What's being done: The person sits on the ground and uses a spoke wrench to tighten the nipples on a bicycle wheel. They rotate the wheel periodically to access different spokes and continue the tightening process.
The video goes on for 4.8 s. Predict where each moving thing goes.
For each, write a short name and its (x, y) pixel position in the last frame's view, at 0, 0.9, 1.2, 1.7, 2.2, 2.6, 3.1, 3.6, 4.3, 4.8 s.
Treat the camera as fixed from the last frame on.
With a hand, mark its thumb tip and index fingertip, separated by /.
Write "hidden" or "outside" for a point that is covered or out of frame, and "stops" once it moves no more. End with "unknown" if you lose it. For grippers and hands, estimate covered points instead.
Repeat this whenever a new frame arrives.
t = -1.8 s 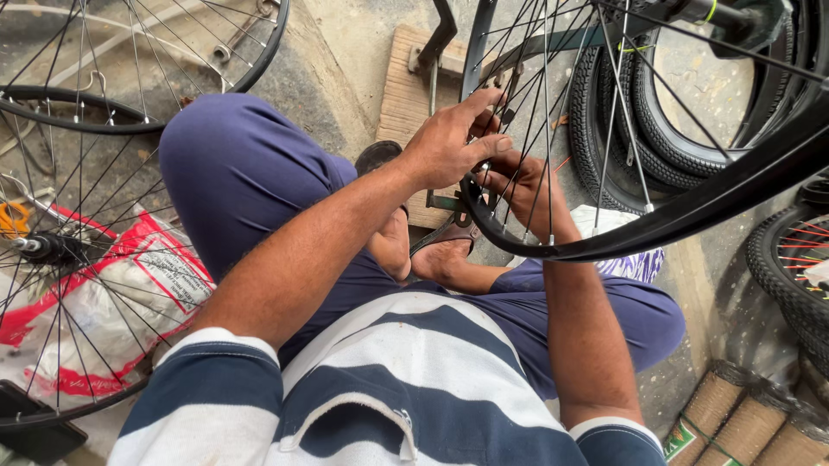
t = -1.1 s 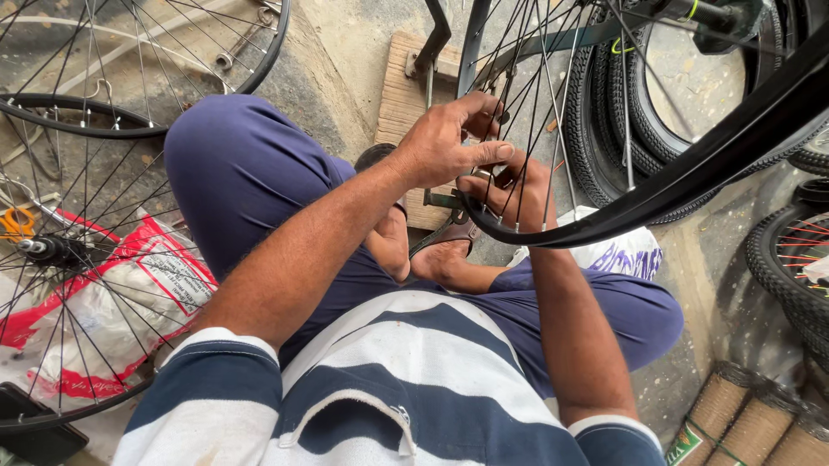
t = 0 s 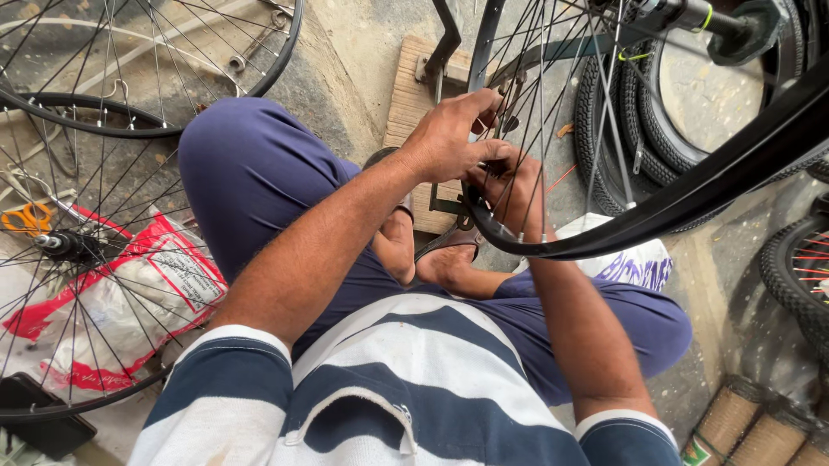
black spoked bicycle wheel: (622, 114) (625, 115) (623, 113) (617, 111) (616, 120) (612, 120) (654, 123) (593, 140) stops
round silver spoke wrench: (484, 173) (511, 216) (486, 177) (485, 174) (485, 183) (486, 181) (508, 163) (525, 192) (499, 187) (495, 191)
left hand: (510, 151)/(496, 111) (536, 164)/(524, 138) (510, 154)/(501, 104) (503, 148)/(488, 143) (502, 149)/(487, 145) (500, 190)/(488, 173) (568, 203)/(569, 179) (477, 233)/(481, 207) stops
right hand: (471, 168)/(473, 165) (527, 214)/(503, 190) (480, 186)/(479, 171) (484, 176)/(494, 154) (495, 189)/(488, 164) (508, 187)/(505, 175) (492, 164)/(512, 150) (531, 192)/(533, 188) (499, 188)/(490, 193) (499, 191)/(491, 193)

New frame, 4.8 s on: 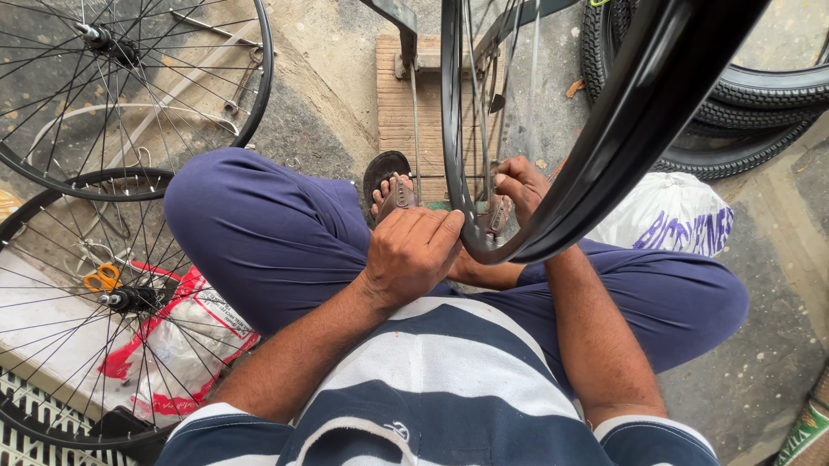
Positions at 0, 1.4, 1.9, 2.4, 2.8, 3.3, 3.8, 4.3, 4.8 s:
black spoked bicycle wheel: (570, 114) (581, 84) (575, 88) (582, 75) (566, 82) (577, 81) (575, 77) (587, 73) (595, 84)
round silver spoke wrench: (496, 175) (479, 174) (471, 181) (472, 173) (461, 197) (460, 190) (467, 174) (462, 171) (455, 148)
left hand: (460, 233)/(458, 211) (485, 147)/(471, 105) (483, 147)/(474, 100) (485, 151)/(473, 104) (478, 161)/(478, 117) (457, 112)/(471, 125) (460, 136)/(466, 126) (473, 189)/(469, 166) (462, 157)/(457, 135)
right hand: (499, 174)/(494, 178) (484, 175)/(477, 152) (481, 185)/(471, 170) (453, 171)/(469, 172) (468, 196)/(464, 161) (468, 194)/(460, 174) (470, 180)/(466, 160) (487, 197)/(492, 163) (474, 163)/(465, 147)

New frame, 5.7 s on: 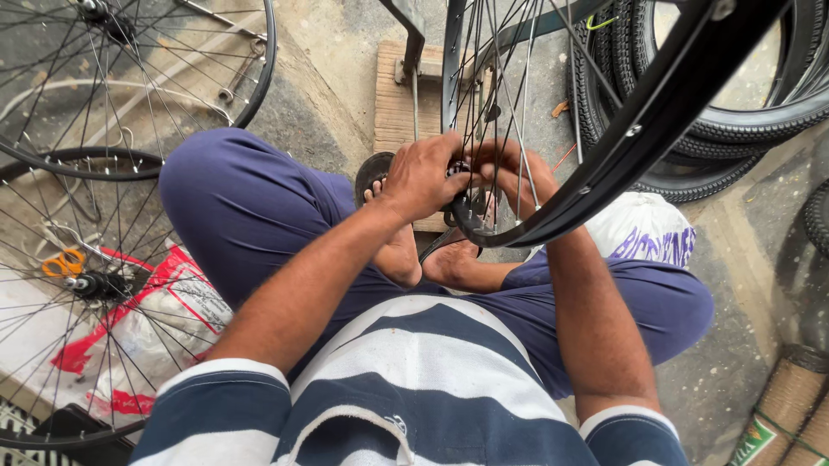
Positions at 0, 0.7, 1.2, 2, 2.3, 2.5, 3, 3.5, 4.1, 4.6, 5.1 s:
black spoked bicycle wheel: (576, 106) (578, 109) (564, 117) (588, 90) (592, 94) (595, 95) (582, 91) (593, 88) (586, 86) stops
round silver spoke wrench: (459, 170) (505, 154) (517, 179) (481, 178) (475, 171) (474, 174) (474, 195) (475, 161) (468, 167) stops
left hand: (474, 176)/(453, 155) (530, 255)/(509, 222) (452, 226)/(454, 203) (488, 157)/(463, 89) (490, 149)/(464, 86) (491, 149)/(465, 87) (492, 163)/(467, 88) (482, 150)/(460, 70) (473, 132)/(472, 129) stops
right hand: (484, 168)/(473, 151) (502, 151)/(503, 139) (519, 177)/(524, 166) (481, 179)/(478, 165) (473, 166)/(478, 158) (465, 172)/(470, 163) (474, 191)/(471, 167) (470, 148)/(466, 143) (473, 177)/(472, 155) stops

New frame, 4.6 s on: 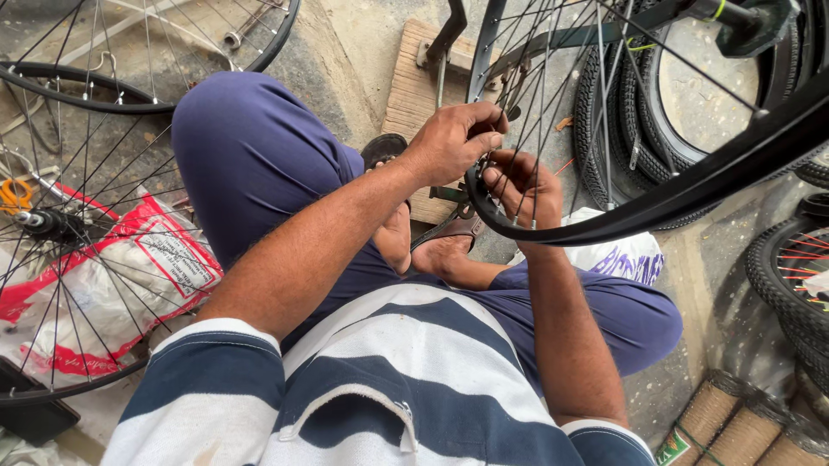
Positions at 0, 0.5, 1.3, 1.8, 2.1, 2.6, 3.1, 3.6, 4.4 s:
black spoked bicycle wheel: (622, 110) (623, 108) (628, 103) (648, 94) (632, 93) (626, 103) stops
round silver spoke wrench: (484, 166) (486, 169) (492, 167) (513, 207) (491, 168) (496, 162) (492, 167) stops
left hand: (500, 137)/(500, 131) (500, 140)/(502, 135) (505, 168)/(488, 144) (512, 206)/(530, 203) (506, 173)/(481, 156) (512, 132)/(496, 90) (514, 141)/(499, 99) (515, 140)/(501, 101) (503, 136)/(506, 127)
right hand: (488, 172)/(491, 156) (492, 175)/(494, 156) (474, 214)/(497, 204) (526, 243)/(529, 235) (499, 204)/(508, 188) (499, 168)/(505, 155) (500, 171)/(499, 158) (480, 165)/(480, 147) (492, 166)/(494, 151)

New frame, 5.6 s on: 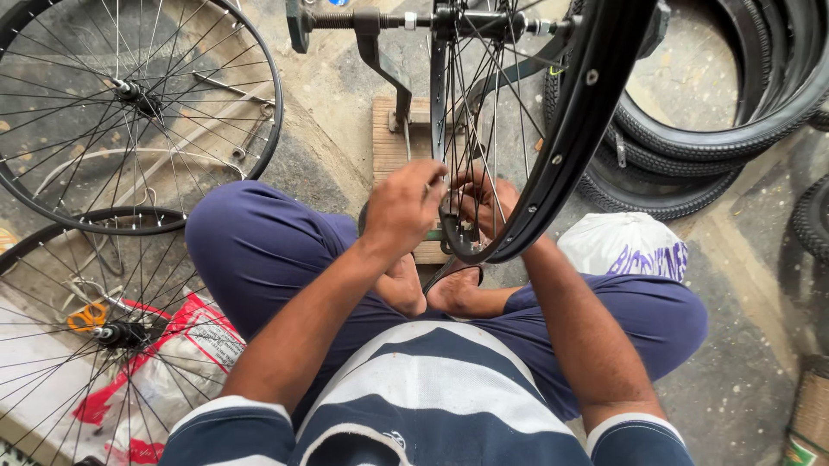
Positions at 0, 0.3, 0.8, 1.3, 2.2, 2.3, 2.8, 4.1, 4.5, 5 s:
black spoked bicycle wheel: (534, 110) (527, 119) (535, 144) (534, 145) (532, 142) (535, 144) (534, 144) (551, 123) stops
round silver spoke wrench: (456, 194) (500, 184) (507, 207) (479, 206) (477, 211) (478, 210) (476, 206) (463, 200) (457, 207) (451, 199)
left hand: (454, 189)/(448, 166) (515, 251)/(492, 227) (444, 258)/(443, 236) (441, 256)/(440, 235) (476, 275)/(461, 254) (441, 256)/(438, 239) (452, 267)/(445, 245) (460, 168)/(453, 146) stops
right hand: (456, 199)/(454, 187) (491, 184)/(498, 172) (506, 210)/(511, 199) (484, 216)/(479, 210) (487, 204)/(477, 211) (487, 204)/(476, 211) (491, 201)/(477, 209) (461, 211)/(470, 197) (457, 216)/(449, 203) (434, 210)/(464, 217)

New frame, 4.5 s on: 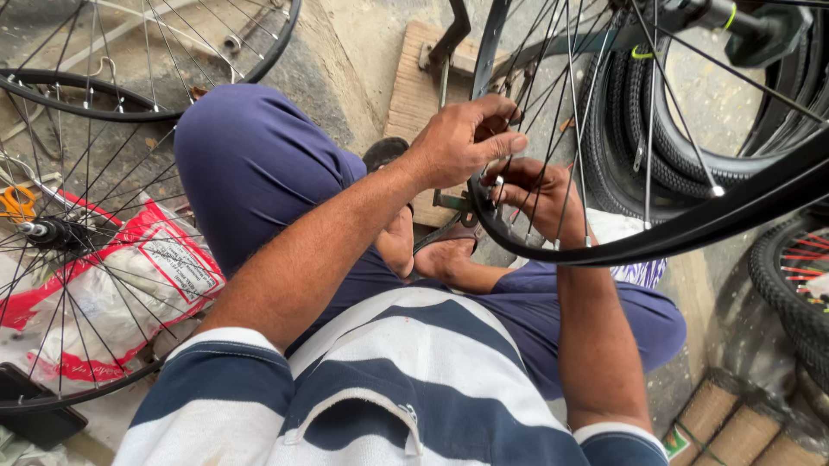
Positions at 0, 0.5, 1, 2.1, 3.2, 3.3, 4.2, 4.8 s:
round silver spoke wrench: (497, 183) (492, 172) (514, 216) (492, 174) (500, 215) (510, 218) (489, 185) (502, 167)
left hand: (526, 140)/(515, 114) (523, 142)/(514, 114) (539, 150)/(531, 138) (511, 146)/(508, 143) (497, 212)/(519, 202) (505, 221)/(525, 211) (498, 210)/(494, 180) (496, 141)/(497, 127)
right hand: (496, 192)/(488, 175) (473, 179)/(498, 194) (545, 223)/(519, 180) (500, 187)/(497, 164) (501, 250)/(512, 239) (514, 254)/(518, 249) (515, 208)/(514, 181) (506, 180)/(510, 153)

